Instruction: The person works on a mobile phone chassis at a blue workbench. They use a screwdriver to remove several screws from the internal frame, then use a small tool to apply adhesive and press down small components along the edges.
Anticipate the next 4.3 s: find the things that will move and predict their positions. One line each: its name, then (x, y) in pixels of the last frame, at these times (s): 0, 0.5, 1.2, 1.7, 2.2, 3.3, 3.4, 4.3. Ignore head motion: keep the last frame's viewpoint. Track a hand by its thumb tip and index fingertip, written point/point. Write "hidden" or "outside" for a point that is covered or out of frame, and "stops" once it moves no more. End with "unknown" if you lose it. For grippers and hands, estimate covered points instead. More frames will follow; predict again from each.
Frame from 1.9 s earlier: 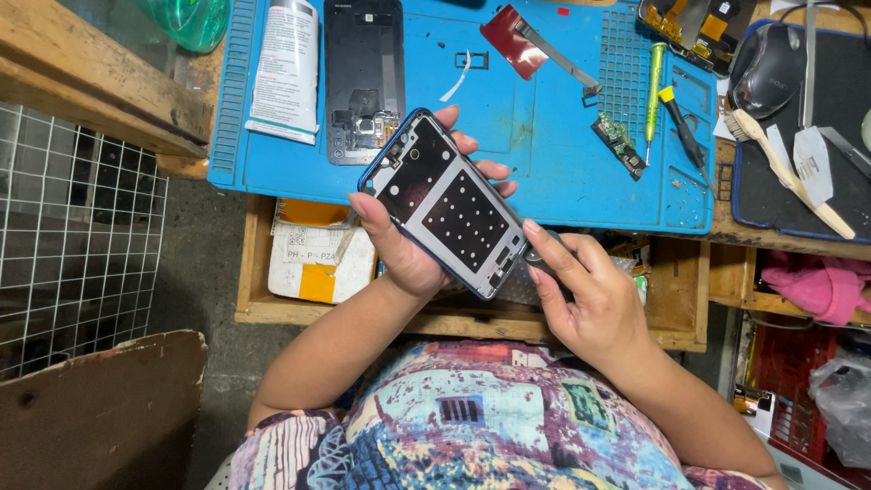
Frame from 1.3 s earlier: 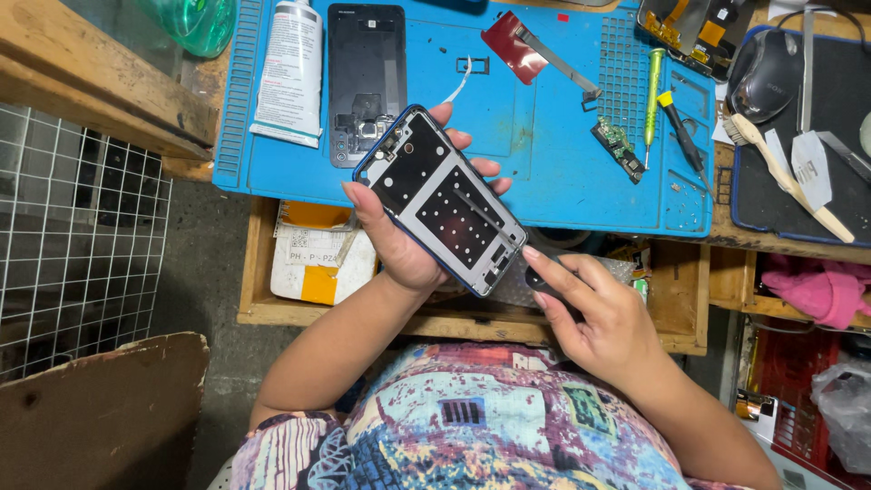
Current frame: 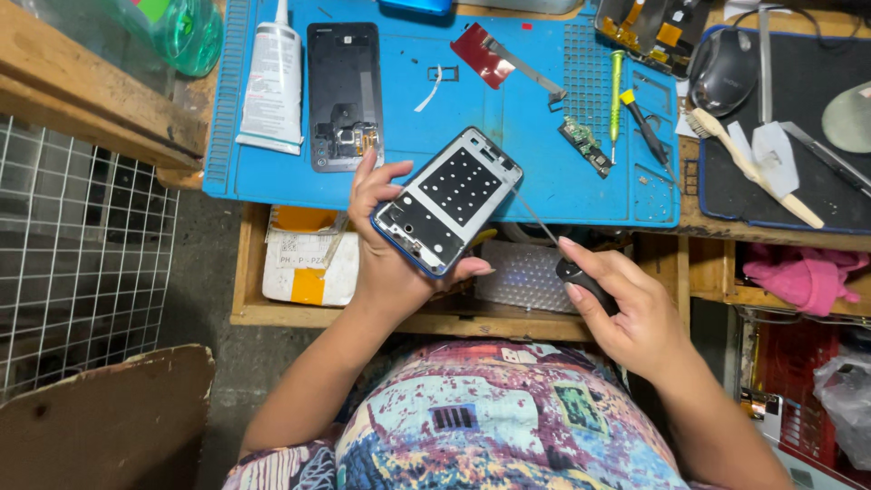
phone chassis with dotted black panel: (446, 201) (450, 195) (468, 194) (472, 194) (484, 187) (486, 183) (486, 179) (465, 168)
black electric screwdriver with long metal shaft: (572, 268) (553, 230) (548, 247) (553, 250) (561, 246) (605, 202) (625, 209) (527, 325)
left hand: (489, 269)/(393, 186) (460, 262)/(377, 197) (496, 280)/(408, 186) (492, 254)/(402, 184) (499, 254)/(422, 185) (495, 244)/(430, 179) (491, 240)/(427, 170) (485, 252)/(503, 243)
right hand: (569, 289)/(566, 239) (553, 262)/(530, 216) (540, 281)/(506, 237) (544, 284)/(505, 238) (550, 277)/(514, 228) (606, 221)/(593, 170) (623, 228)/(622, 175) (539, 341)/(523, 295)

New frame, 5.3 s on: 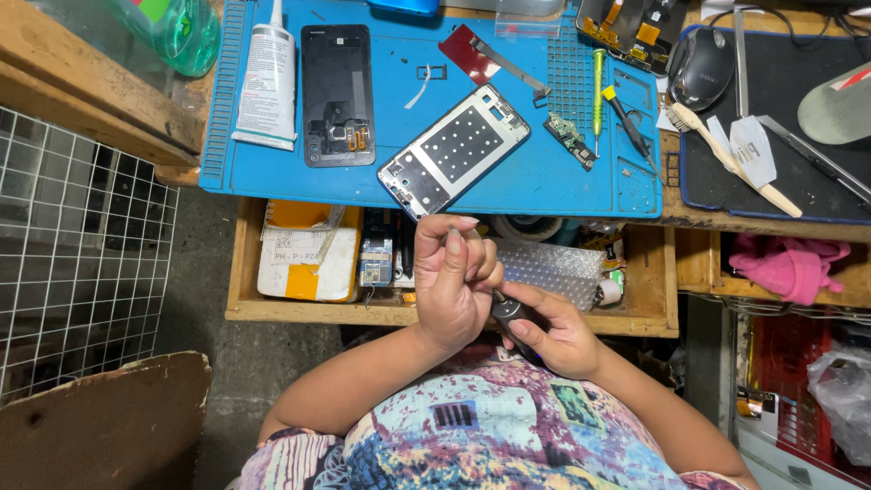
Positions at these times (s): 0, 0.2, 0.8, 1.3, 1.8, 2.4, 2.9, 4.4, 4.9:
black electric screwdriver with long metal shaft: (510, 314) (512, 315) (530, 320) (519, 350) (521, 369) (518, 375) (529, 344) (530, 333) (516, 321)
left hand: (455, 240)/(467, 232) (466, 250)/(476, 245) (492, 268)/(490, 261) (438, 375)/(432, 359) (421, 399)/(433, 383) (418, 406)/(425, 388) (493, 346)/(506, 293) (544, 276)/(554, 295) (509, 264)/(522, 289)
right hand: (517, 327)/(499, 289) (519, 331)/(502, 292) (514, 339)/(515, 303) (521, 364)/(516, 349) (526, 383)/(529, 367) (526, 390)/(530, 373) (538, 347)/(530, 337) (582, 216)/(561, 214) (564, 291)/(556, 252)

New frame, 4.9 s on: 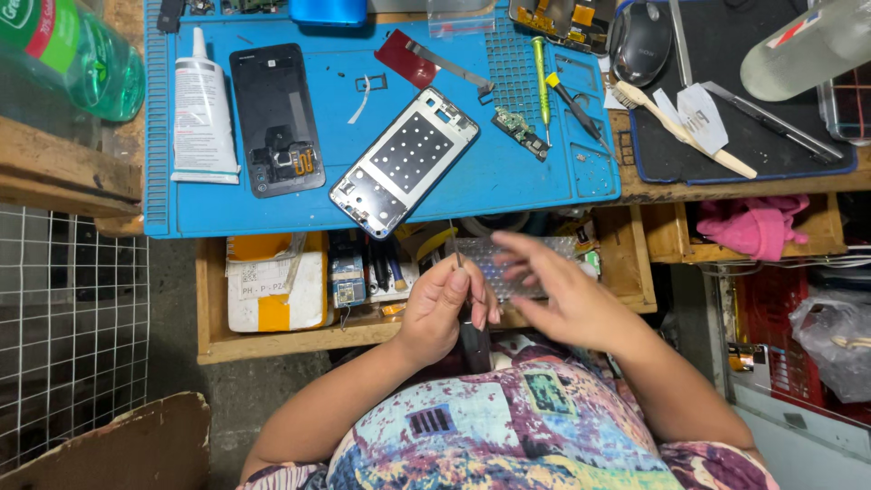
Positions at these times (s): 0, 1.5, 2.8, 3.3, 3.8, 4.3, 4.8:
phone chassis with dotted black panel: (404, 162) (419, 151) (450, 158) stops
black electric screwdriver with long metal shaft: (472, 331) (718, 71) (728, 76) (735, 78) (783, 33) outside outside
left hand: (457, 274)/(475, 296) (387, 229)/(411, 194) (428, 217)/(454, 184) (459, 244)/(459, 191) stops
right hand: (522, 289)/(508, 251) (707, 108)/(750, 56) (801, 78)/(796, 51) (772, 91)/(797, 57) (762, 89)/(821, 25) outside (769, 78)/(780, 57)

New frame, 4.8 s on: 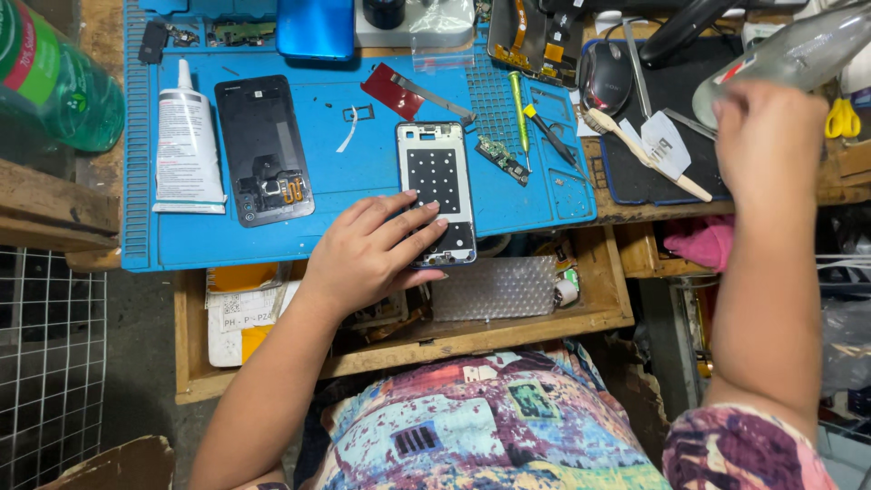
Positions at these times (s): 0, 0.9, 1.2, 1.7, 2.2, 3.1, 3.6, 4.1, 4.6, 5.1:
slim metal utility knife: (701, 129) hidden hidden (513, 152) (523, 156) (522, 160) (524, 163) (525, 159) (528, 163) (517, 154)
left hand: (441, 272)/(441, 224) (440, 271)/(445, 222) (435, 258)/(450, 220) (453, 277)/(444, 220) (455, 277)/(446, 223) (456, 275)/(447, 224) (457, 275)/(449, 223) (457, 274)/(451, 223) (460, 272)/(452, 212) (461, 278)/(403, 177)
right hand: (721, 117)/(729, 99) (699, 108)/(690, 61) (433, 113)/(419, 96) (407, 130)/(409, 124) (414, 131)/(410, 125) (414, 132)/(413, 125) (416, 131)/(414, 124) (416, 130)/(414, 124) (420, 133)/(417, 121) (417, 139)/(411, 130)

